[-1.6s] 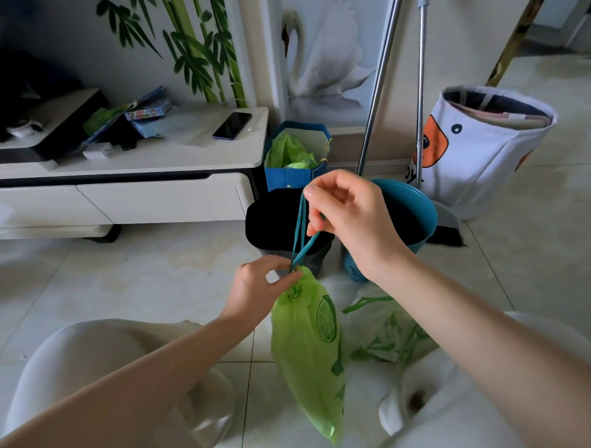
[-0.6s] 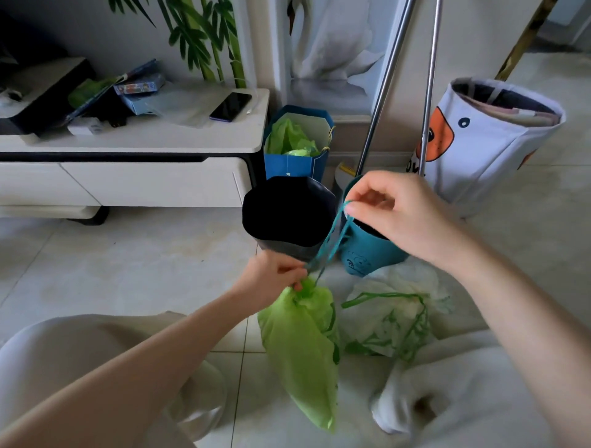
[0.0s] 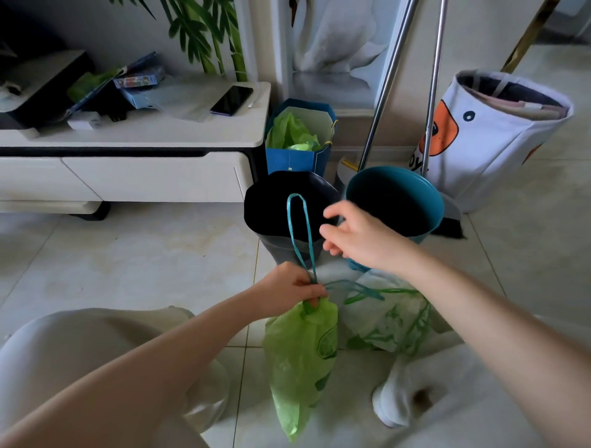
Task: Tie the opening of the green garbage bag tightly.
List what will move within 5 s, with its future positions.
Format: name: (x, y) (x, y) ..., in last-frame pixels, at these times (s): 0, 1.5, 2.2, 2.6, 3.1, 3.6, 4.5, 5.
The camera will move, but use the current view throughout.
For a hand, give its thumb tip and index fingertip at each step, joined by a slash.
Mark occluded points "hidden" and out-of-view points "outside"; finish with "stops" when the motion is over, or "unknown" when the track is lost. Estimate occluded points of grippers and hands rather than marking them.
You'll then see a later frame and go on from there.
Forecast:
green garbage bag: (300, 358) (291, 366) (277, 362) (280, 361) (280, 362) (280, 358) (282, 348) (282, 353)
left hand: (326, 289)/(315, 304) (311, 301)/(307, 307) (288, 286)/(291, 286) (295, 291)/(294, 287) (306, 305)/(301, 300) (299, 303)/(292, 297) (244, 281)/(239, 302) (298, 226)/(312, 243)
right hand: (320, 227)/(320, 221) (306, 309)/(305, 303) (304, 291)/(304, 301) (303, 296)/(304, 296) (320, 298)/(318, 286) (338, 271)/(332, 275) (374, 253)/(375, 260) (333, 223)/(327, 237)

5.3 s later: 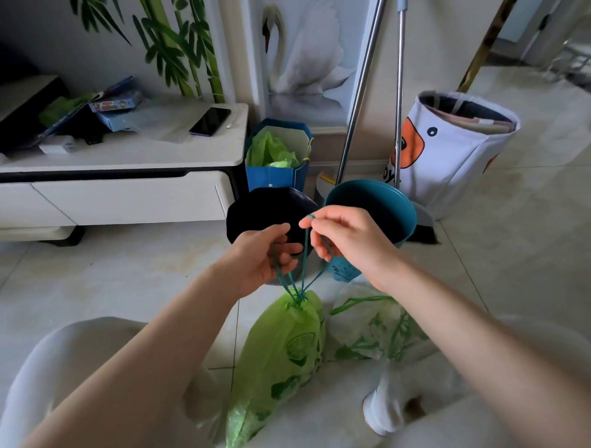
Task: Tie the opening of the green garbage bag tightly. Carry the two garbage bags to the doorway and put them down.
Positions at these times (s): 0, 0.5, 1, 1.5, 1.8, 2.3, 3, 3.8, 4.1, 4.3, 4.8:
green garbage bag: (277, 362) (278, 349) (284, 331) (281, 322) (283, 320) (293, 322) (305, 330) (453, 340) (527, 294) (568, 245) outside
white garbage bag with green print: (371, 321) (371, 321) (371, 321) (368, 317) (369, 309) (383, 310) (393, 315) outside outside outside outside
left hand: (292, 226)/(293, 242) (287, 210)/(305, 214) (310, 227)/(328, 225) (312, 223)/(327, 221) (308, 222)/(323, 218) (331, 236)/(345, 233) (344, 236)/(357, 239) (538, 194)/(554, 219) outside outside outside
right hand: (315, 223)/(302, 230) (302, 254)/(297, 267) (364, 299)/(357, 288) (348, 288)/(352, 289) (400, 327)/(396, 327) (440, 330)/(428, 326) (426, 309)/(426, 305) outside outside outside outside

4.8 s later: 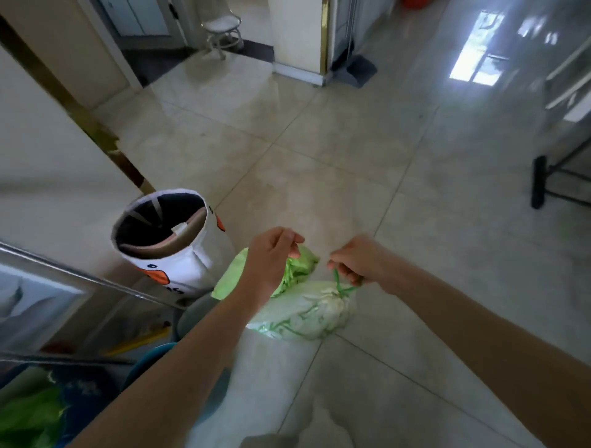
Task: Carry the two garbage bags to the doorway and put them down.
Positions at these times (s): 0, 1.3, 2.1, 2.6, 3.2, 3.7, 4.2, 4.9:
green garbage bag: (282, 272) outside outside outside hidden hidden hidden hidden
white garbage bag with green print: (303, 311) outside outside hidden hidden hidden hidden hidden
left hand: (287, 232)/(302, 243) outside outside unknown
right hand: (335, 260)/(334, 273) outside unknown

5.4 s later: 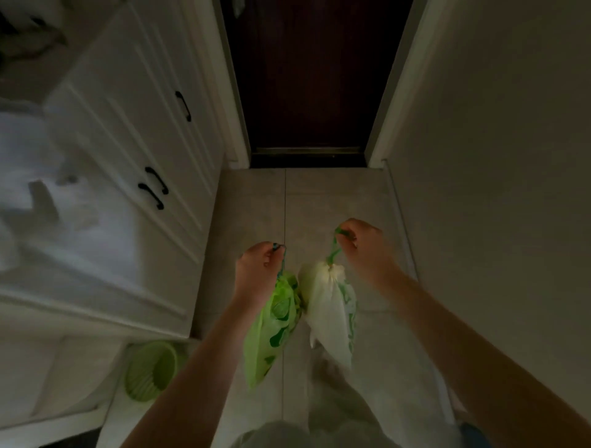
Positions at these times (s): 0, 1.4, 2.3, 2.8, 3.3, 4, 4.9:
green garbage bag: (273, 325) (265, 82) (240, 90) (243, 111) (249, 113) (247, 113) (233, 113)
white garbage bag with green print: (330, 309) (289, 71) (259, 76) (258, 93) (261, 102) (270, 109) (247, 109)
left hand: (279, 248)/(275, 263) (255, 65)/(258, 69) (232, 90)/(233, 93) (237, 114)/(237, 114) (241, 117)/(242, 117) (234, 110)/(236, 113) (225, 110)/(226, 113)
right hand: (340, 234)/(340, 235) (286, 44)/(285, 47) (258, 67)/(257, 70) (253, 86)/(253, 89) (263, 91)/(263, 92) (261, 93)/(264, 97) (238, 89)/(238, 92)

